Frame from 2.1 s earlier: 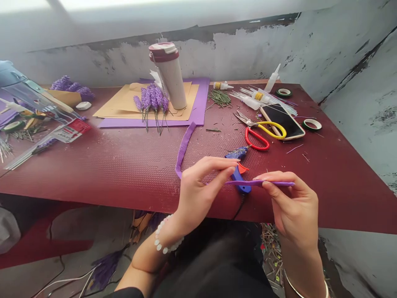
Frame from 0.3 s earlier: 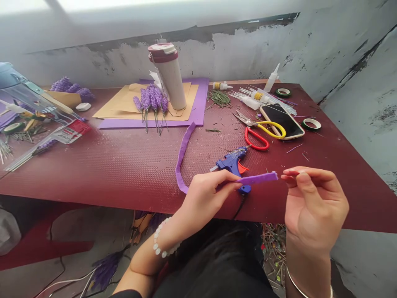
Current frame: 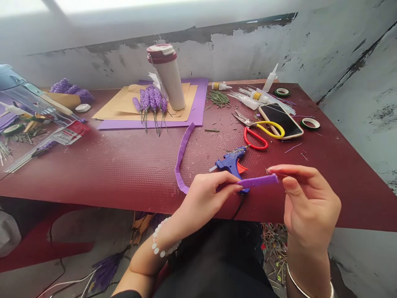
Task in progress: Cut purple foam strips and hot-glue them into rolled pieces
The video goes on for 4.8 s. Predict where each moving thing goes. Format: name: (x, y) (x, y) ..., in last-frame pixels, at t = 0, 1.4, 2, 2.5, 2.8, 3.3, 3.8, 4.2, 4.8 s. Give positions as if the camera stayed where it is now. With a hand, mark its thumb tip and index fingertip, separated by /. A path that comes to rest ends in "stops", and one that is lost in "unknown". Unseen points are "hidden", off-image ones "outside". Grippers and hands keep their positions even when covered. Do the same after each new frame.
purple foam strip: (186, 190) (190, 179) (245, 171) (247, 171) (250, 176) (249, 180) (293, 149) (381, 148) (345, 154)
blue hot glue gun: (231, 162) (231, 162) (231, 162) (231, 162) (231, 162) (231, 162) (232, 162) (234, 158) (200, 144)
left hand: (240, 185)/(244, 189) (238, 180)/(241, 180) (220, 167)/(218, 171) (223, 167)/(222, 174) (238, 174)/(237, 172) (230, 171)/(230, 180) (251, 177)/(231, 175) (226, 171)/(221, 162) (191, 155)/(194, 154)
right hand: (279, 173)/(278, 174) (261, 179)/(255, 185) (271, 174)/(262, 172) (267, 173)/(259, 174) (261, 175)/(250, 176) (258, 179)/(253, 181) (297, 157)/(309, 146) (374, 177)/outside (346, 174)/(364, 169)

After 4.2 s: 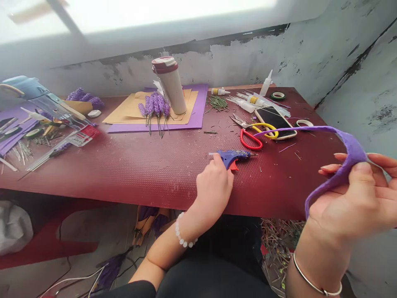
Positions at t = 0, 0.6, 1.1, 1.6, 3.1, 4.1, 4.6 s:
purple foam strip: (350, 144) (322, 150) (305, 149) (291, 149) (220, 157) (229, 178) (232, 195)
blue hot glue gun: (230, 157) (198, 144) (191, 143) (171, 143) (156, 150) stops
scissors with red and yellow handles: (251, 128) (251, 128) (251, 128) (251, 128) (247, 129) (258, 195) (251, 207)
left hand: (222, 169)/(217, 161) (189, 154)/(192, 153) (184, 153)/(181, 146) (167, 152)/(163, 152) (224, 146)/(227, 155) (224, 156)/(211, 124) (230, 165)/(214, 123)
right hand: (346, 170)/(371, 162) (324, 168)/(339, 163) (311, 164)/(321, 161) (298, 162)/(304, 161) (247, 142)/(250, 140) (277, 229)/(249, 207) (247, 217)/(243, 228)

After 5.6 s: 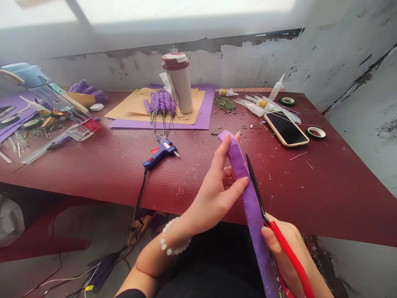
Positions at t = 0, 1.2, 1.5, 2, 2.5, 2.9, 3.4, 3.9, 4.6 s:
purple foam strip: (252, 211) (248, 215) (250, 217) (252, 218) (250, 218) (251, 218) (253, 214) (249, 216) (252, 220)
scissors with red and yellow handles: (268, 223) (268, 224) (267, 225) (267, 226) (266, 222) (265, 220) (286, 203) (268, 215) (269, 229)
left hand: (252, 180)/(235, 129) (250, 182)/(232, 130) (253, 188)/(236, 136) (256, 192)/(238, 139) (254, 190)/(236, 138) (254, 191)/(236, 138) (262, 204)/(247, 143) (250, 187)/(241, 139) (250, 188)/(241, 142)

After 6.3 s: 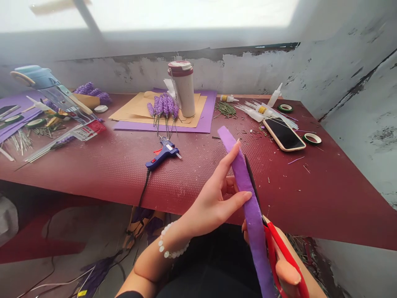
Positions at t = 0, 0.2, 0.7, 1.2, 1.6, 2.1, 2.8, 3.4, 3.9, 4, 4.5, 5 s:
purple foam strip: (254, 217) (253, 217) (253, 211) (246, 207) (250, 215) (244, 215) (248, 222) (252, 224) stops
scissors with red and yellow handles: hidden (265, 220) (273, 206) (269, 208) (275, 200) (265, 210) (261, 215) (264, 227) (264, 228) (264, 228) (263, 229) (275, 214)
left hand: (254, 194)/(240, 145) (253, 193)/(238, 145) (257, 195)/(241, 146) (243, 171)/(231, 129) (256, 192)/(248, 144) (240, 171)/(239, 158) (246, 180)/(238, 148) (247, 180)/(233, 144) (247, 180)/(233, 146) (247, 180)/(233, 145) (247, 179)/(233, 145) (252, 190)/(242, 148)

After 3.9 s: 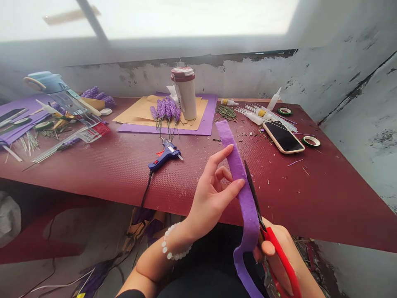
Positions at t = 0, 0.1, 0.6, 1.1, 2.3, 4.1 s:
purple foam strip: (251, 223) (250, 223) (251, 225) (251, 225) (255, 231) (256, 231)
scissors with red and yellow handles: (263, 227) (263, 227) (262, 228) (274, 213) (268, 225) (276, 215)
left hand: (246, 180)/(233, 148) (246, 180)/(232, 147) (246, 179)/(233, 147) (250, 189)/(241, 149) (254, 198)/(245, 151) (260, 207)/(249, 153)
right hand: (268, 243)/(256, 248) (266, 239)/(256, 250) (253, 232)/(254, 249) (285, 252)/(254, 225) (270, 246)/(243, 233) (257, 226)/(251, 224)

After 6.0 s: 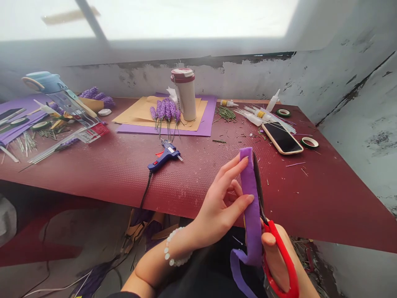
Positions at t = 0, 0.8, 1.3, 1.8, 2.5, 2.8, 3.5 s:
purple foam strip: (254, 244) (254, 237) (254, 234) (266, 177) (252, 151) (255, 172) (235, 179)
scissors with red and yellow handles: hidden (273, 207) (279, 209) (289, 159) (305, 141) (308, 147) (311, 152)
left hand: (253, 198)/(252, 160) (251, 195)/(243, 156) (249, 188)/(225, 139) (249, 209)/(248, 214) (222, 175)/(225, 172) (246, 186)/(241, 201) (241, 179)/(242, 167)

